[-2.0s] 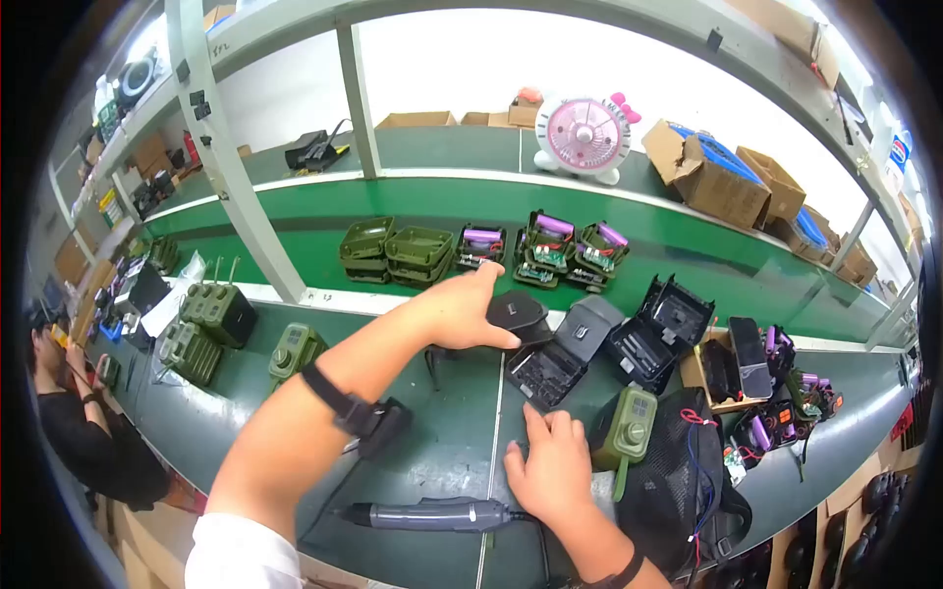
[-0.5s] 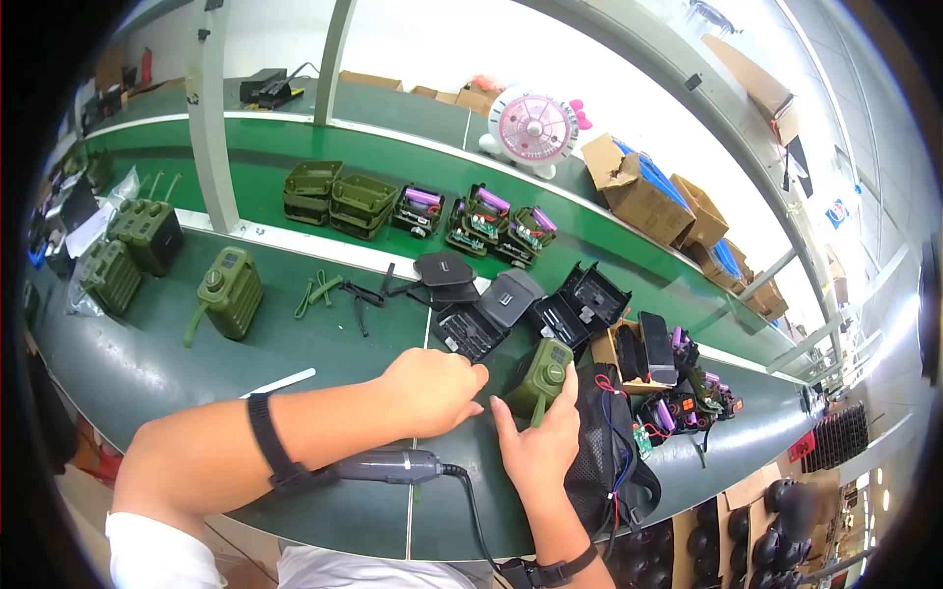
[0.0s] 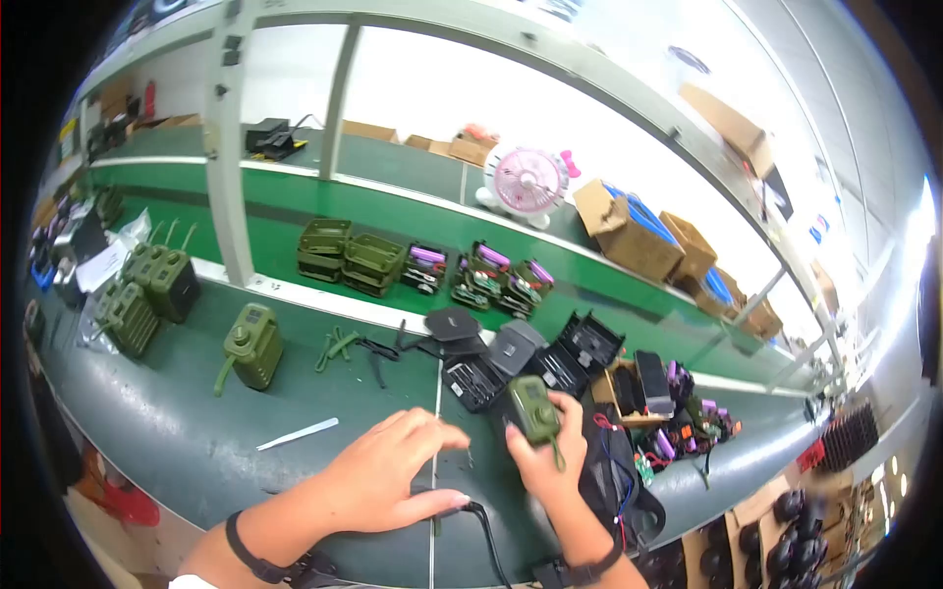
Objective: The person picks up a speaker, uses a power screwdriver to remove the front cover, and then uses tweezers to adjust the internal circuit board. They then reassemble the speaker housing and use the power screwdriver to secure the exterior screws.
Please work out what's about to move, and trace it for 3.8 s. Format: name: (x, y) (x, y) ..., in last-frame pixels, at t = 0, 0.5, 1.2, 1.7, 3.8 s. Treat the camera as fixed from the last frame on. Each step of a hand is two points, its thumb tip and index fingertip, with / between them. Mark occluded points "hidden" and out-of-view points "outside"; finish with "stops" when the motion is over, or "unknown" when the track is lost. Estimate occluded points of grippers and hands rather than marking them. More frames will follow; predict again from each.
green portable speaker with light strip: (533, 411) (459, 512) (452, 505) (459, 498) hidden
left hand: (465, 505)/(463, 451) (465, 534)/(456, 471) (457, 529)/(458, 474) (459, 541)/(461, 477) unknown
right hand: (512, 428)/(553, 395) (450, 543)/(475, 477) (451, 547)/(472, 472) (456, 540)/(479, 466) unknown

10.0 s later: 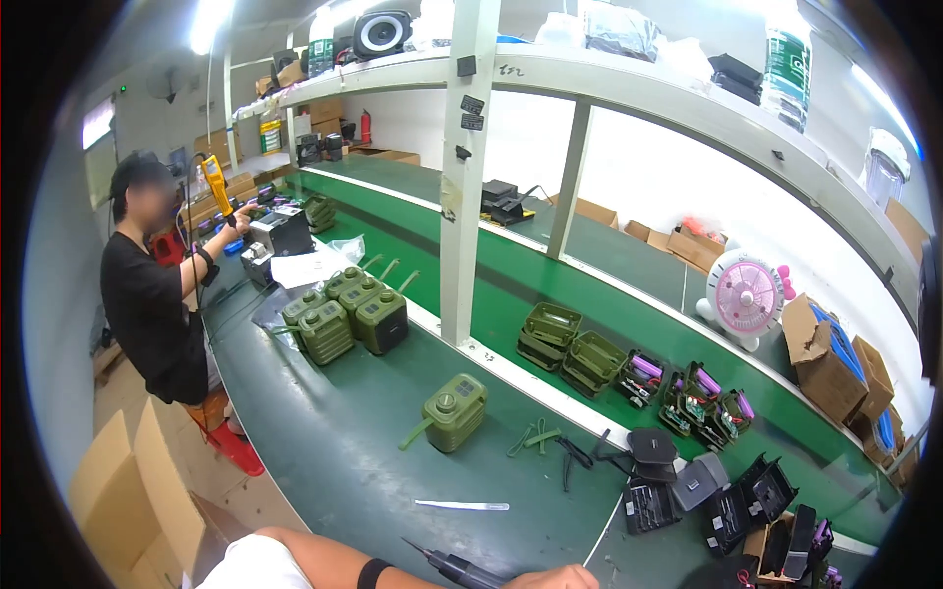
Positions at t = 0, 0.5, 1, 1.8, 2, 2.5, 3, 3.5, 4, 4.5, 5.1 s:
green portable speaker with light strip: hidden hidden hidden outside (637, 581) (653, 567) (646, 574) (624, 573) stops
black speaker front grille: hidden hidden hidden outside (637, 581) (657, 561) (646, 573) (623, 576) stops
metal tweezers: (464, 505) (464, 505) (464, 505) (463, 502) (463, 501) (456, 507) (559, 579) outside outside outside outside

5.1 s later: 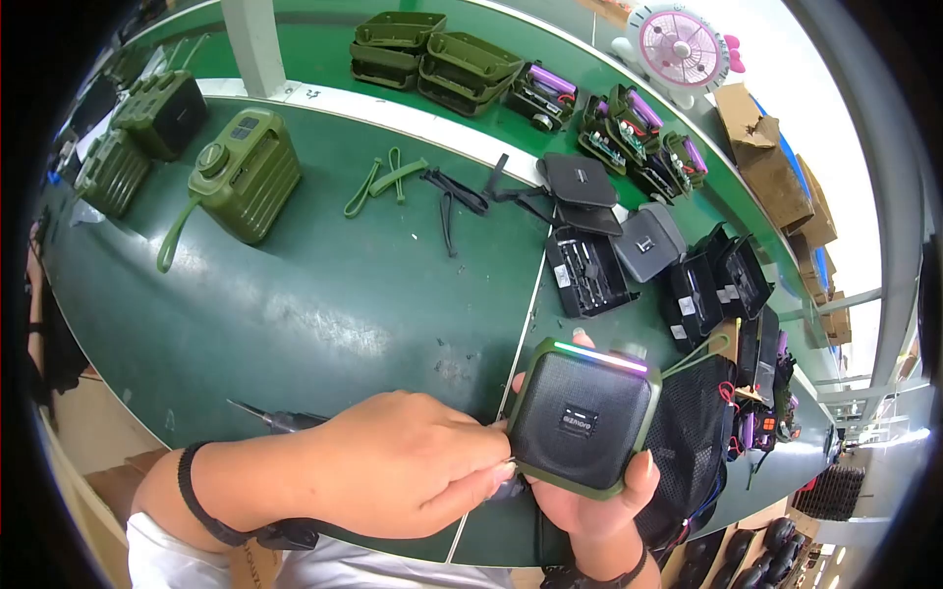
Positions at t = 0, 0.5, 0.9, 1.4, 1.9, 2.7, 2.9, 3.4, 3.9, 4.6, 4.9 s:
green portable speaker with light strip: (584, 418) (572, 415) (575, 413) (584, 406) (585, 415) (617, 408) (629, 401) (716, 468) (763, 502) (783, 476) (804, 461)
black speaker front grille: (579, 421) (576, 420) (576, 419) (584, 414) (582, 428) (599, 414) (604, 406) (515, 473) (417, 420) (304, 338) (270, 309)
metal tweezers: (507, 461) (508, 455) (506, 443) (514, 453) (511, 451) (521, 444) hidden hidden hidden (303, 254) (303, 254)
grey corded power screwdriver: (299, 423) (299, 423) (299, 423) (299, 423) (299, 423) (299, 423) (299, 423) (299, 423) (299, 423) (299, 423) (417, 472)
left hand: (494, 472)/(482, 482) (486, 469)/(476, 479) (498, 460)/(482, 465) (494, 457)/(487, 472) (496, 468)/(483, 471) (509, 454)/(501, 457) (513, 456)/(493, 457) (511, 532)/(480, 468) (494, 497)/(477, 441) (382, 338)/(354, 190) (405, 525)/(443, 456)
right hand: (649, 461)/(583, 340) (656, 455)/(591, 333) (632, 471)/(597, 336) (659, 457)/(606, 336) (643, 482)/(598, 338) (655, 477)/(627, 344) (669, 461)/(627, 341) (604, 518)/(564, 360) (592, 461)/(590, 345) (643, 444)/(606, 349) (677, 430)/(649, 350)

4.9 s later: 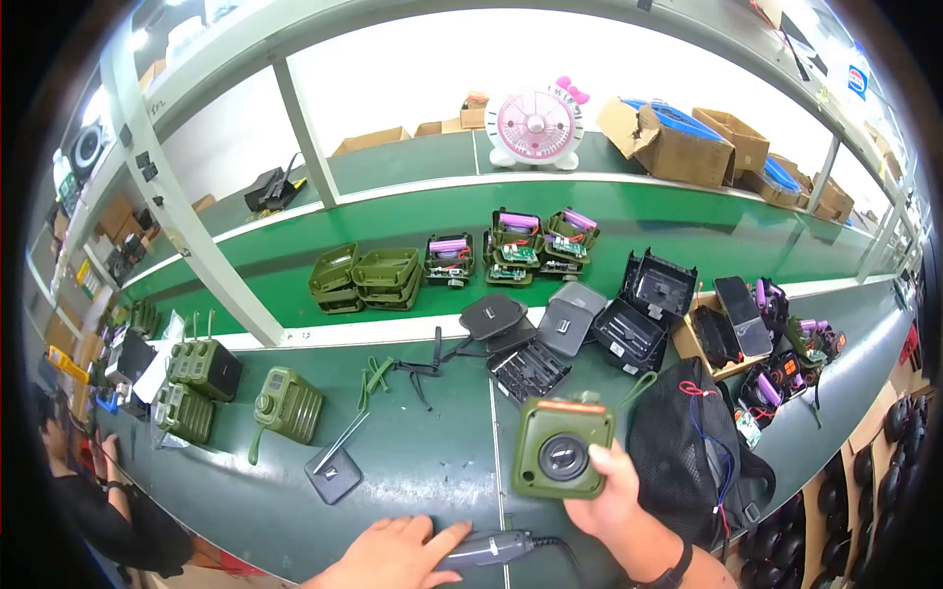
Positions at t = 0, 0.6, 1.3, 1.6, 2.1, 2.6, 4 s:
green portable speaker with light strip: (564, 449) (500, 572) (415, 575) (415, 575) (415, 575) (415, 575) (459, 544)
grey corded power screwdriver: (464, 551) (166, 491) (196, 546) (204, 538) (190, 527) (233, 526) (343, 554)
left hand: (453, 580)/(456, 526) (163, 505)/(143, 441) outside/(189, 509) (163, 586)/(175, 509) (129, 549)/(146, 487) (172, 541)/(247, 519) (368, 530)/(413, 531)
right hand: (592, 453)/(560, 409) (482, 548)/(466, 522) (474, 554)/(491, 511) (514, 532)/(534, 519) (400, 579)/(379, 507) (425, 572)/(412, 515) (428, 560)/(428, 520)

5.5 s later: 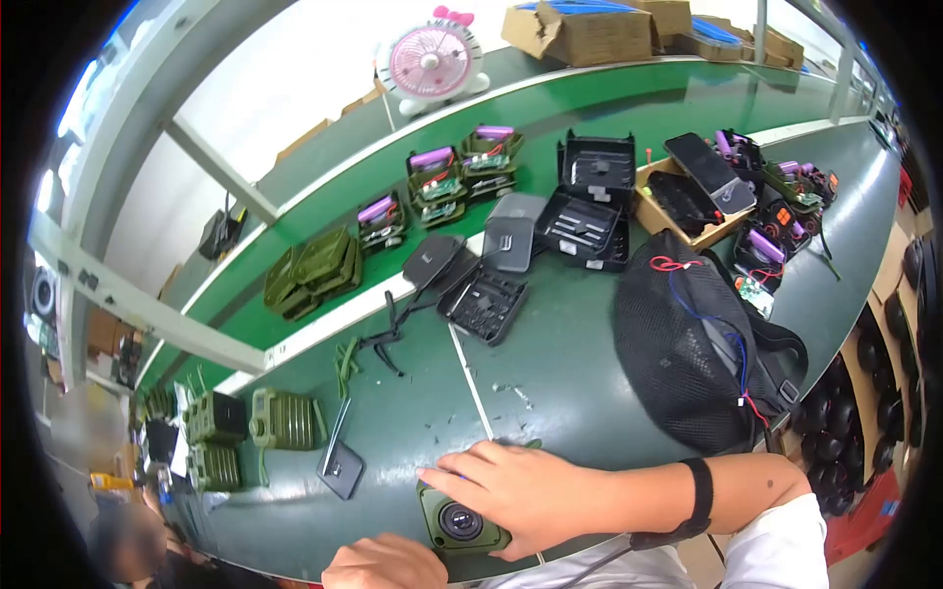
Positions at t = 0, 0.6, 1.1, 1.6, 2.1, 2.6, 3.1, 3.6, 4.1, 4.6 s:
green portable speaker with light strip: (463, 517) (460, 515) (467, 521) (443, 522) (453, 515) (486, 514) (471, 518) (470, 537) (457, 549) (414, 564)
grey corded power screwdriver: hidden hidden outside outside outside outside (316, 533) (373, 534) (392, 524) (435, 498)
left hand: outside outside outside outside outside outside (277, 573)/(400, 488) (368, 539)/(461, 484) (460, 513)/(467, 490) (380, 567)/(481, 475)
right hand: (500, 538)/(431, 471) (497, 537)/(432, 470) (502, 534)/(435, 473) (496, 538)/(430, 477) (495, 542)/(437, 474) (495, 543)/(444, 464) (499, 545)/(451, 456) (500, 544)/(448, 463) (499, 545)/(443, 466) (507, 545)/(467, 472)

